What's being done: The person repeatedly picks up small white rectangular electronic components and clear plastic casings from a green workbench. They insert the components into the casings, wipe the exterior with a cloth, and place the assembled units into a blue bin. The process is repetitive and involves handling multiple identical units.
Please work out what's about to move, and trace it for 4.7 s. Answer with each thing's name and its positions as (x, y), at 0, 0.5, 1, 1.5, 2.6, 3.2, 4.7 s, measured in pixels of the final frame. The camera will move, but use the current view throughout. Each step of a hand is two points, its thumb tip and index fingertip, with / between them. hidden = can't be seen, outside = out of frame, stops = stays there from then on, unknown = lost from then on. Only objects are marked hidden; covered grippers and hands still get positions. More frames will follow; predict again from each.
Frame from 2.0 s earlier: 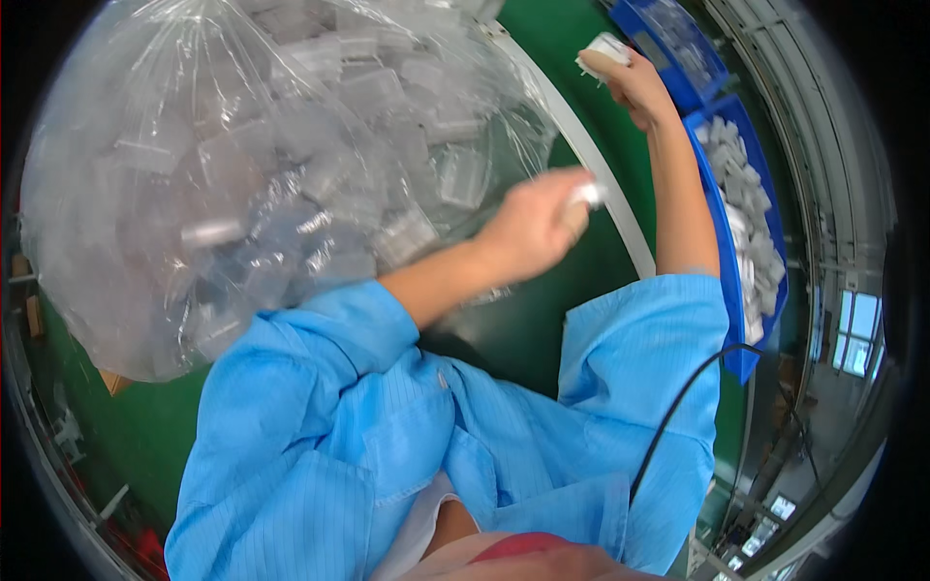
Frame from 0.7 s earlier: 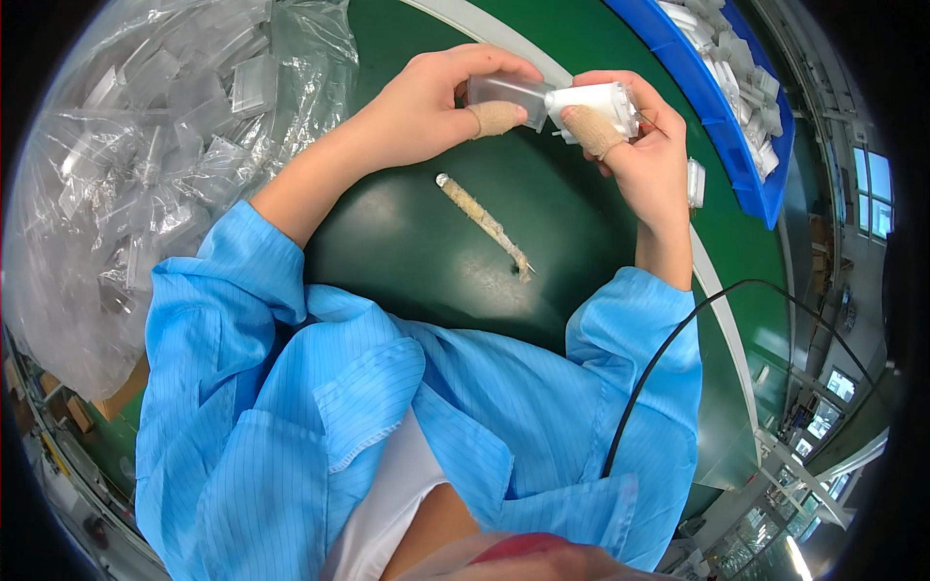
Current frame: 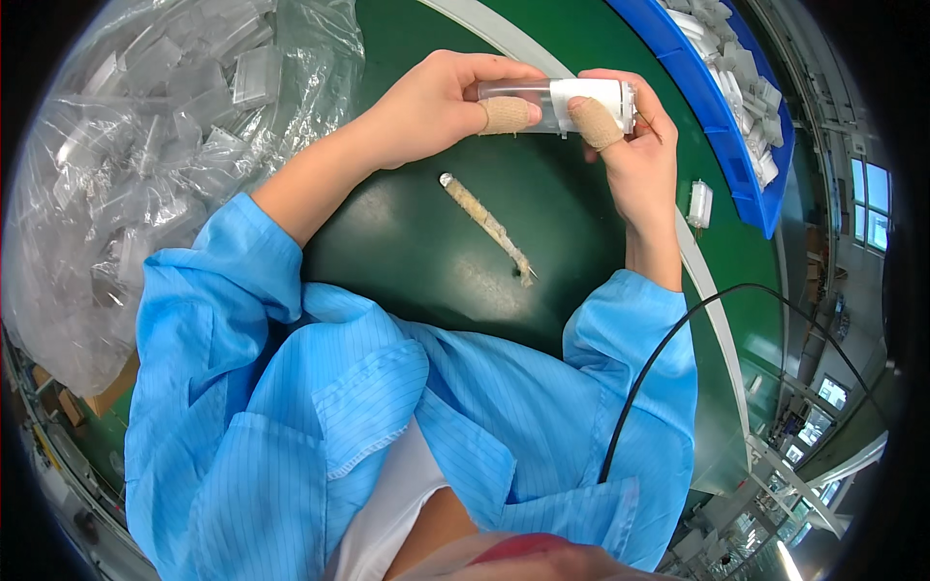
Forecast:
white electronic component: (590, 105) (593, 108) (566, 100) (540, 112) (534, 85) (523, 76) (531, 93)
clear plastic casing: (520, 102) (526, 106) (529, 99) (540, 112) (528, 85) (523, 79) (533, 99)
cloth-wrapped pointed tool: (487, 225) (487, 225) (487, 225) (487, 225) (462, 241) (477, 264) (640, 241)
left hand: (526, 120)/(540, 86) (531, 125)/(542, 91) (524, 118)/(536, 84) (540, 163)/(572, 71) (523, 127)/(536, 51) (523, 134)/(538, 31) (534, 157)/(561, 62)
right hand: (570, 106)/(581, 79) (582, 96)/(581, 81) (562, 98)/(558, 78) (566, 88)/(553, 68) (499, 255)/(505, 240) (502, 260)/(501, 240) (579, 207)/(600, 192)

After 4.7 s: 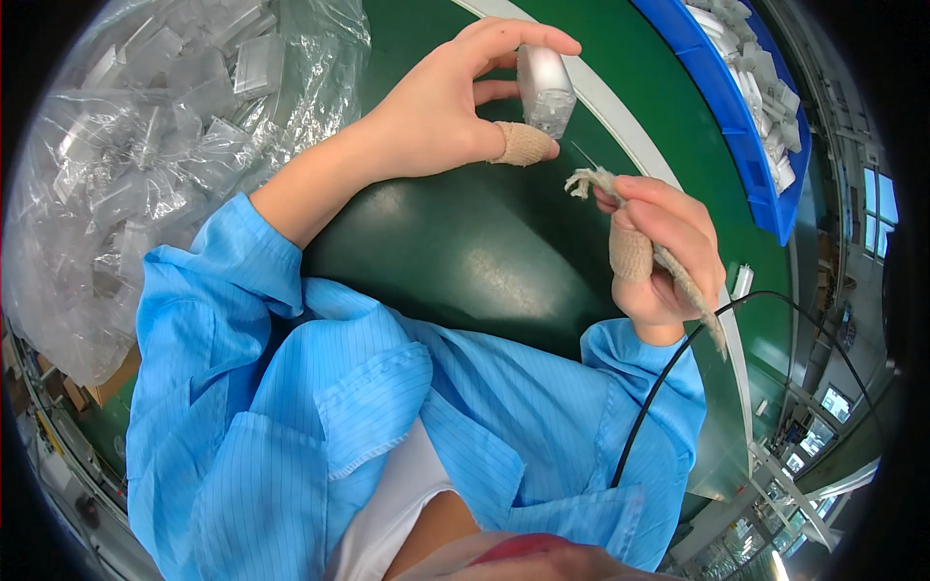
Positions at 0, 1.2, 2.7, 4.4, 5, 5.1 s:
white electronic component: (545, 86) (550, 96) (536, 101) (569, 131) (554, 155) (552, 149)
clear plastic casing: (546, 92) (550, 100) (531, 101) (568, 134) (554, 155) (552, 149)
cloth-wrapped pointed tool: (657, 250) (637, 255) (488, 275) stops
left hand: (547, 153)/(576, 53) (548, 161)/(581, 59) (541, 129)/(554, 86) (549, 195)/(586, 62) (540, 196)/(578, 102) (541, 201)/(574, 99)
right hand: (592, 208)/(616, 193) (577, 212)/(598, 195) (562, 130)/(580, 86) (570, 157)/(573, 78) (518, 187)/(574, 103) (520, 200)/(572, 95)

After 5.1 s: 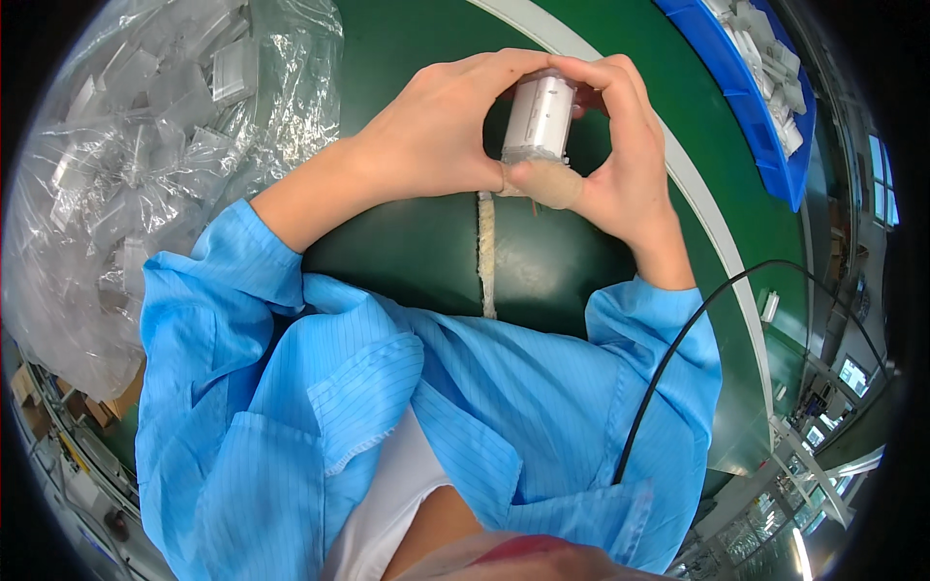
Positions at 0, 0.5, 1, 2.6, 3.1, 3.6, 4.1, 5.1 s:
white electronic component: (539, 119) (544, 139) (540, 142) hidden hidden hidden (708, 176) (708, 176)
clear plastic casing: (539, 119) (544, 139) (540, 142) hidden hidden hidden (708, 176) (708, 176)
white electronic component: hidden hidden hidden outside outside (580, 61) (571, 50) (563, 60)
clear plastic casing: hidden hidden hidden hidden outside (492, 67) (494, 55) (498, 70)
left hand: (534, 174)/(557, 65) (530, 189)/(557, 78) (525, 173)/(537, 95) (257, 67)/(242, 35) (443, 25)/outside (493, 85)/(523, 43) (497, 72)/(510, 33) (496, 78)/(514, 46)
right hand: (509, 174)/(553, 60) (512, 206)/(552, 73) (505, 181)/(550, 82) outside outside (573, 64)/(569, 33) (556, 51)/(568, 21) (550, 71)/(549, 53)

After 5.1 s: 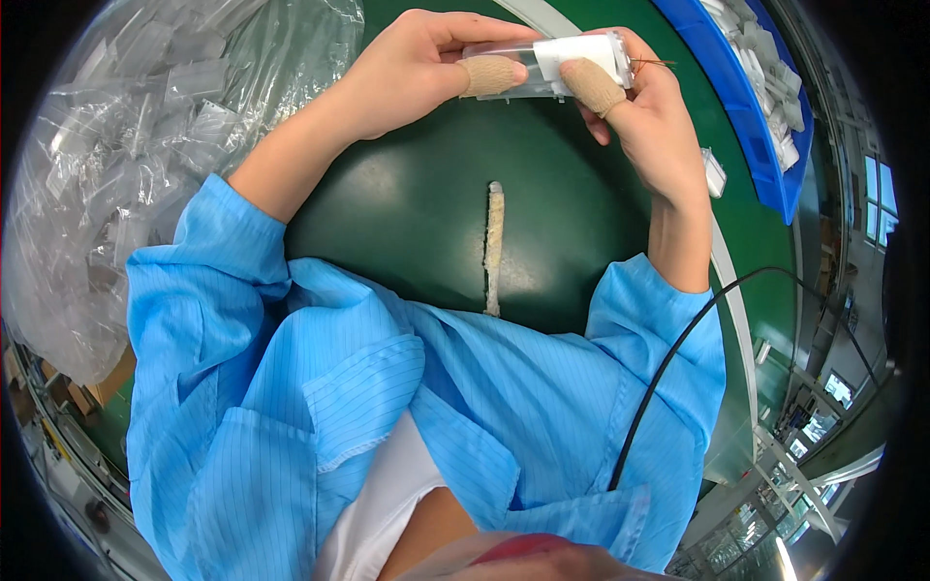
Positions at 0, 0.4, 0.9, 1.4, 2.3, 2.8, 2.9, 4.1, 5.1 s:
cloth-wrapped pointed tool: (494, 247) (494, 247) (494, 247) (494, 247) (494, 247) (465, 240) (557, 178) (654, 159) (652, 170)
white electronic component: (581, 64) (574, 50) (551, 67) (486, 91) (520, 65) (508, 41) (515, 51) stops
clear plastic casing: (517, 68) (529, 52) (551, 70) (484, 96) (516, 64) (505, 44) (509, 53) (520, 50) (521, 50)
left hand: (516, 75)/(534, 47) (528, 75)/(551, 23) (512, 44)/(533, 7) (507, 30)/(527, 16) (522, 124)/(540, 41) (520, 100)/(536, 23) (517, 108)/(536, 27) (533, 115)/(539, 5) (536, 128)/(531, 4)
right hand: (569, 73)/(567, 56) (585, 33)/(547, 28) (590, 71)/(601, 20) (482, 113)/(485, 43) (525, 215)/(546, 172) (486, 256)/(495, 234) (540, 216)/(549, 178) (618, 144)/(633, 122) (611, 156)/(631, 130)

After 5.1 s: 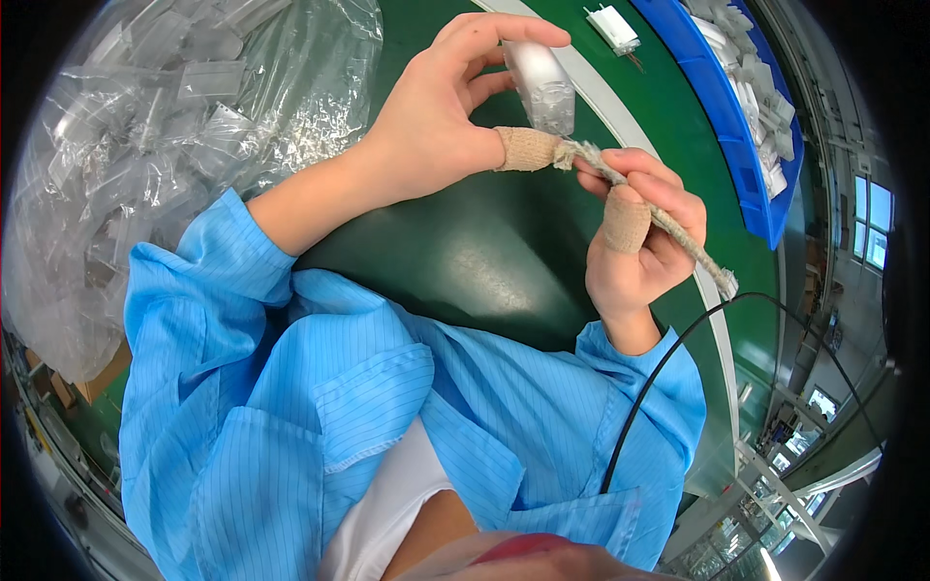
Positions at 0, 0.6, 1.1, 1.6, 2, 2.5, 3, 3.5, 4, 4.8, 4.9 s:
cloth-wrapped pointed tool: (654, 214) (644, 245) (643, 226) (650, 233) (655, 247) (645, 251) (662, 197) (532, 260) stops
white electronic component: (541, 84) (543, 86) (544, 97) (544, 88) (544, 82) (547, 85) (546, 89) (569, 119) (565, 113) (564, 135) (563, 137)
clear plastic casing: (542, 89) (544, 91) (546, 101) (546, 92) (545, 86) (548, 89) (546, 92) (565, 122) (560, 114) (559, 134) (558, 137)
left hand: (549, 164)/(556, 43) (543, 159)/(568, 48) (547, 171)/(569, 62) (546, 155)/(570, 46) (552, 169)/(558, 36) (542, 165)/(563, 43) (544, 165)/(583, 40) (535, 172)/(606, 79) (538, 135)/(550, 89) (532, 149)/(551, 109) (530, 150)/(552, 112)
right hand: (616, 195)/(636, 173) (585, 204)/(620, 193) (589, 190)/(608, 174) (600, 206)/(631, 189) (598, 213)/(630, 199) (582, 207)/(621, 196) (621, 202)/(619, 184) (611, 141)/(600, 96) (592, 140)/(617, 102) (594, 161)/(609, 118) (594, 163)/(608, 120)

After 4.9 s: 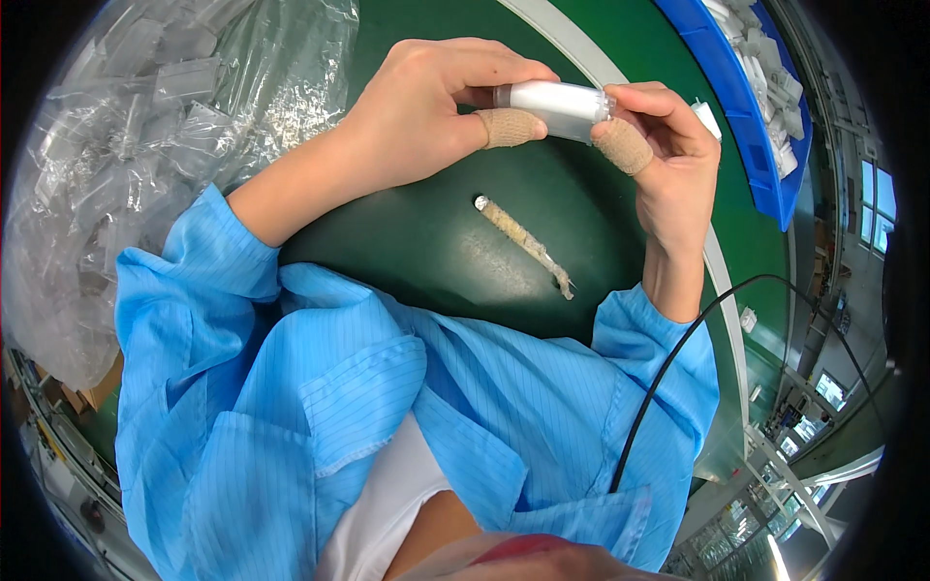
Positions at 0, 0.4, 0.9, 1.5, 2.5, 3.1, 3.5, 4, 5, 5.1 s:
white electronic component: (558, 107) (563, 68) (556, 114) (540, 121) (512, 121) (521, 141) (524, 138) (536, 134) (541, 112) (544, 105)
clear plastic casing: (552, 107) (557, 65) (555, 111) (540, 121) (512, 121) (521, 141) (524, 138) (536, 134) (541, 112) (544, 105)
left hand: (523, 124)/(545, 81) (548, 106)/(552, 39) (531, 132)/(556, 81) (523, 172)/(572, 60) (518, 170)/(538, 70) (516, 185)/(542, 86) (524, 184)/(548, 83) (513, 168)/(541, 88) (523, 169)/(550, 63) (529, 168)/(550, 58)
right hand: (593, 135)/(607, 88) (715, 76)/(626, 40) (555, 127)/(555, 61) (506, 178)/(570, 60) (475, 185)/(536, 65) (489, 218)/(544, 80) (493, 219)/(545, 79) (504, 176)/(548, 76) (541, 168)/(558, 63) (541, 162)/(558, 55)

